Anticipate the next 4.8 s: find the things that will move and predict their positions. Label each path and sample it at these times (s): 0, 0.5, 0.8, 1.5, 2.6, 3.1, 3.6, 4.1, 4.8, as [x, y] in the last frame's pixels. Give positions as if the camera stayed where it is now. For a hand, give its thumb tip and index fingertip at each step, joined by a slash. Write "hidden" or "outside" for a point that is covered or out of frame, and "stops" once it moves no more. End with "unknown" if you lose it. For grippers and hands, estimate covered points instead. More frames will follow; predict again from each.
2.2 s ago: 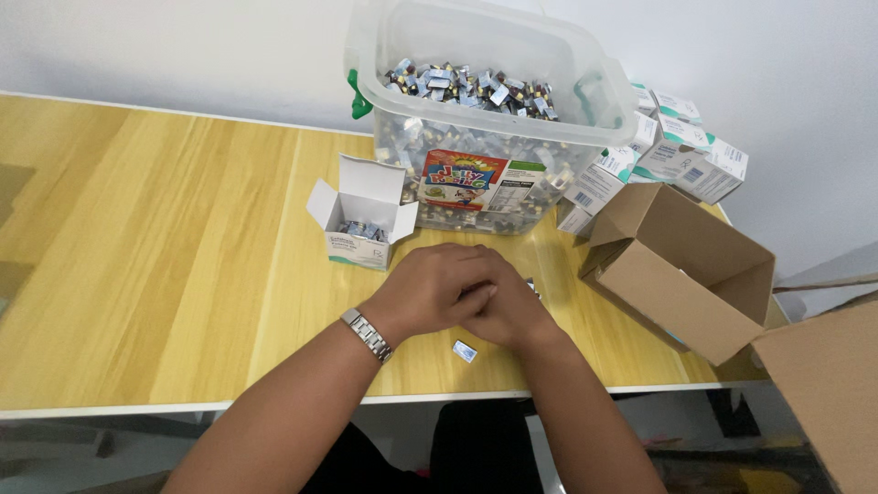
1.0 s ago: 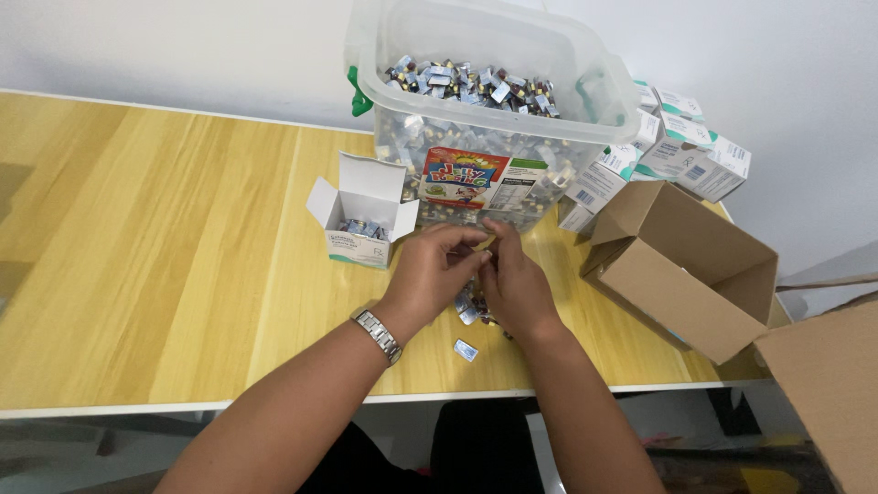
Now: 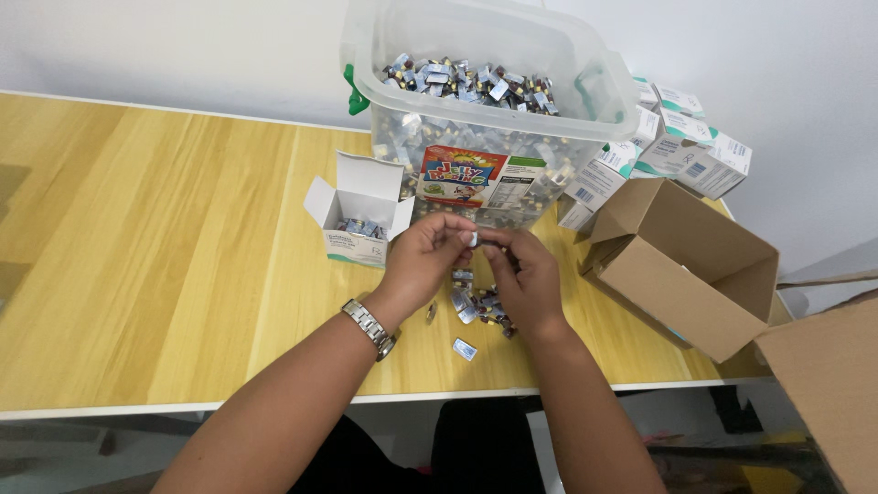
small handful of blister-packed capsules: [473, 240] [466, 276] [459, 279] [479, 275] [455, 259] [452, 276] [447, 271] [443, 260] [444, 270]
left hand: [467, 236]/[473, 232] [475, 241]/[478, 259] [478, 245]/[467, 261] [496, 281]/[494, 285] [460, 256]/[444, 254] [465, 270]/[455, 256] [458, 250]/[462, 249] [458, 240]/[461, 235] [461, 240]/[462, 242]
right hand: [489, 248]/[487, 233] [476, 262]/[482, 246] [512, 245]/[509, 243] [504, 270]/[501, 230] [481, 256]/[498, 243] [474, 258]/[489, 261] [465, 263]/[474, 261] [487, 247]/[495, 241] [465, 279]/[464, 264]

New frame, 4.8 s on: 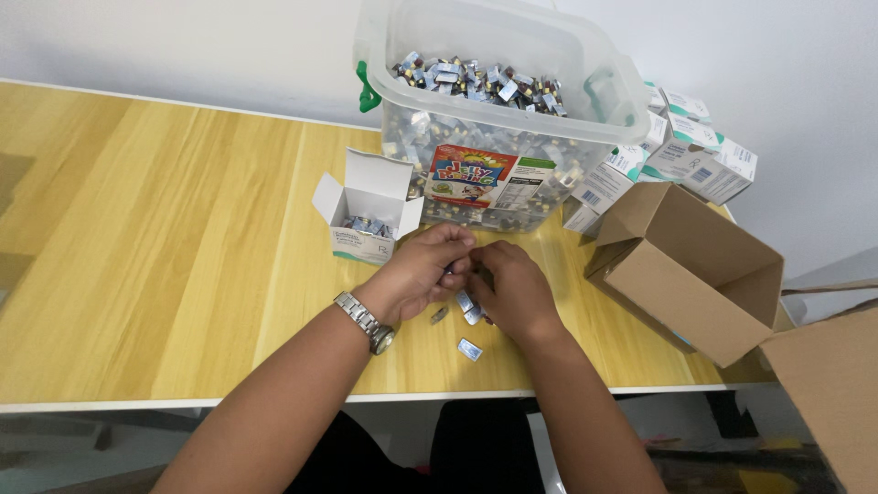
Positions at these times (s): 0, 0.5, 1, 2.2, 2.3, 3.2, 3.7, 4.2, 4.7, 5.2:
small handful of blister-packed capsules: [450, 272] [448, 263] [456, 252] [460, 268] [461, 270] hidden hidden hidden hidden hidden
bunch of blister-packed capsules: [472, 307] [472, 307] [472, 307] [472, 307] [472, 307] [472, 307] [472, 307] [472, 307] [521, 306] [496, 282]
left hand: [469, 242]/[469, 243] [460, 247]/[467, 238] [476, 254]/[481, 253] [468, 229]/[484, 255] [473, 239]/[483, 255] [396, 186]/[401, 179] [392, 212]/[406, 203] [466, 268]/[464, 236] [509, 359]/[523, 313] [498, 288]/[487, 280]
right hand: [471, 281]/[470, 266] [477, 265]/[481, 256] [491, 248]/[498, 245] [472, 267]/[483, 261] [489, 255]/[498, 254] [524, 245]/[507, 251] [528, 242]/[509, 253] [543, 239]/[518, 251] [583, 230]/[546, 244] [566, 228]/[534, 245]

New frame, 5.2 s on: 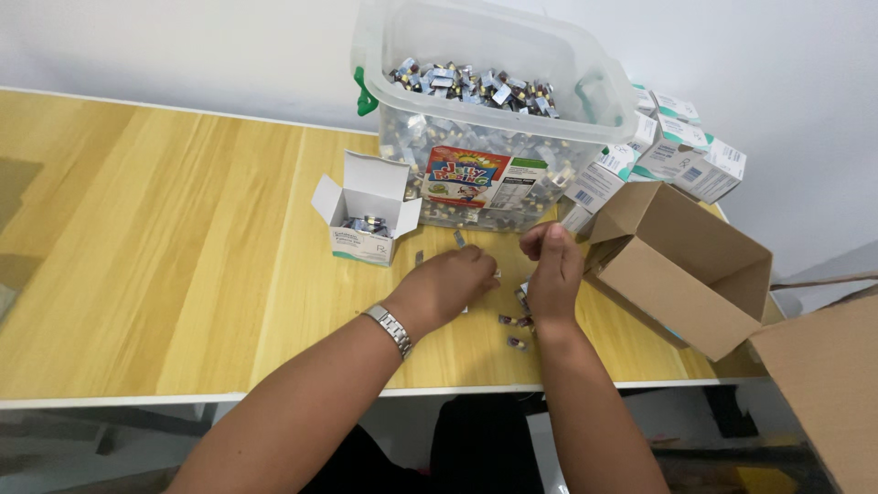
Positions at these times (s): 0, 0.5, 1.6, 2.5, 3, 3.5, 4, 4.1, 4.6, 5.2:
bunch of blister-packed capsules: [490, 278] [465, 256] [457, 258] [458, 267] [455, 268] [455, 266] [442, 257] [442, 257] [438, 260] [434, 263]
left hand: [494, 286]/[483, 278] [458, 228]/[475, 245] [454, 236]/[480, 246] [461, 240]/[488, 252] [456, 238]/[480, 253] [459, 241]/[484, 255] [452, 224]/[469, 236] [451, 238]/[461, 230] [454, 257]/[467, 245] [434, 222]/[473, 235]
right hand: [559, 226]/[528, 244] [509, 241]/[494, 248] [520, 232]/[510, 239] [534, 237]/[518, 239] [473, 269]/[477, 257] [492, 254]/[494, 252] [499, 208]/[471, 207] [444, 206]/[427, 202] [330, 221]/[315, 203] [470, 237]/[462, 218]

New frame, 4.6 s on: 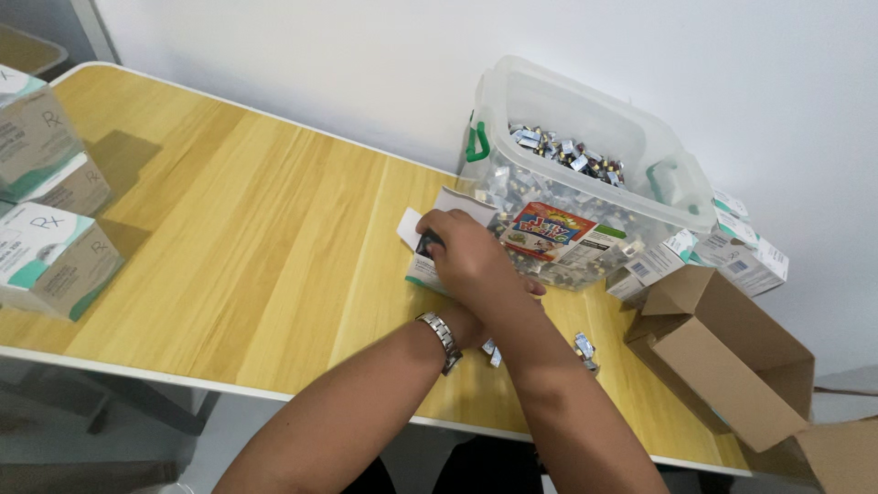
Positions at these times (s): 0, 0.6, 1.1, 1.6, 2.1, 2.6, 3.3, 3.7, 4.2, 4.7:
left hand: [525, 304]/[538, 295] [517, 269]/[551, 288] [505, 260]/[538, 289] [507, 262]/[542, 293] [507, 263]/[541, 294] [506, 255]/[547, 289] [505, 254]/[547, 289] [504, 254]/[542, 290] [516, 265]/[529, 292] [529, 270]/[525, 289]
right hand: [435, 248]/[425, 229] [553, 290]/[549, 270] [531, 338]/[526, 284] [536, 322]/[540, 298] [534, 324]/[532, 306] [580, 278]/[575, 266] [593, 270]/[565, 268] [604, 263]/[560, 260] [580, 274]/[569, 272] [541, 311]/[548, 310]

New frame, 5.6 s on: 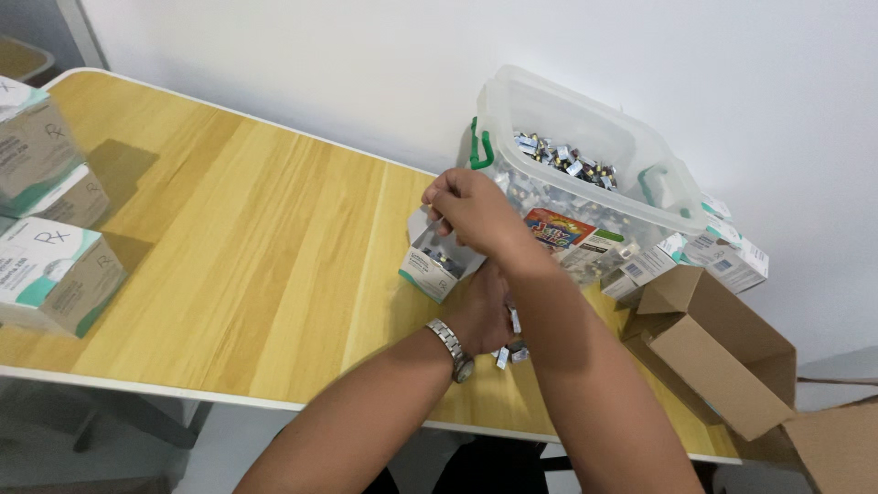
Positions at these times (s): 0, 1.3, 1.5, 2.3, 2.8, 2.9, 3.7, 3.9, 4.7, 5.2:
small open white medicine box: [436, 261] [448, 261] [448, 261] [448, 261] [448, 261] [448, 261] [448, 261] [448, 261] [433, 237] [424, 255]
left hand: [507, 248]/[533, 265] [521, 286]/[552, 284] [517, 286]/[551, 277] [523, 281]/[524, 284] [529, 277]/[522, 286] [522, 266]/[524, 286] [495, 202]/[478, 211] [489, 203]/[478, 208] [457, 283]/[452, 253] [559, 313]/[531, 261]
right hand: [430, 193]/[430, 203] [563, 264]/[556, 262] [534, 344]/[547, 315] [556, 308]/[551, 284] [534, 286]/[538, 284] [540, 287]/[544, 285] [567, 269]/[561, 279] [565, 271]/[558, 279] [609, 264]/[602, 271] [641, 262]/[627, 269]

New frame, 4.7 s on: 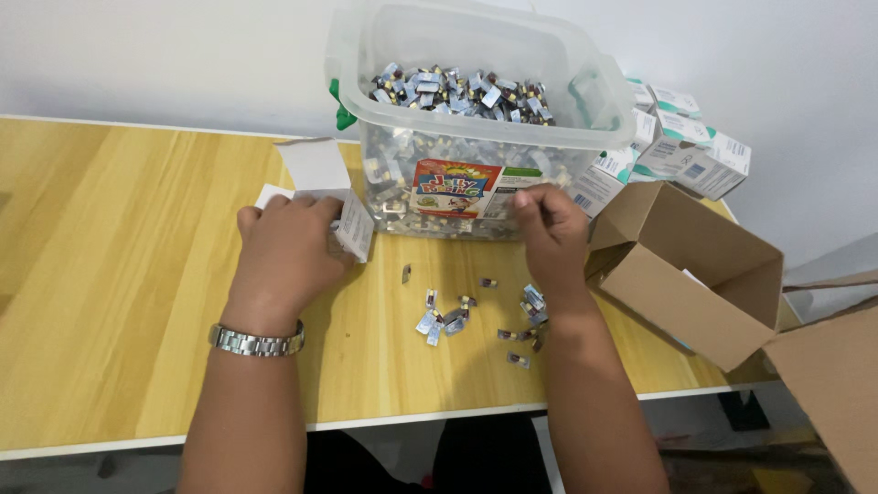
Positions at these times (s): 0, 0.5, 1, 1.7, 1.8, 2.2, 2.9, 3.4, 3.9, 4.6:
small open white medicine box: [318, 213] [318, 236] stops
bunch of blister-packed capsules: [444, 318] [444, 318] hidden hidden hidden [460, 304] [411, 260] [415, 261] stops
left hand: [348, 262]/[337, 228] [453, 275]/[410, 221] [499, 383]/[502, 277] [501, 314]/[506, 304] [492, 307]/[496, 299] [480, 283]/[474, 273] [415, 218]/[429, 231] [408, 226]/[436, 231] [403, 222]/[446, 229] [400, 216]/[443, 237]
right hand: [520, 198]/[516, 207] [557, 185]/[546, 197] [568, 183]/[556, 193] [559, 185]/[551, 196] [550, 187]/[544, 199] [469, 247]/[460, 242] [440, 294]/[452, 263] [443, 269]/[436, 252] [441, 275]/[427, 255] [439, 268]/[435, 247]

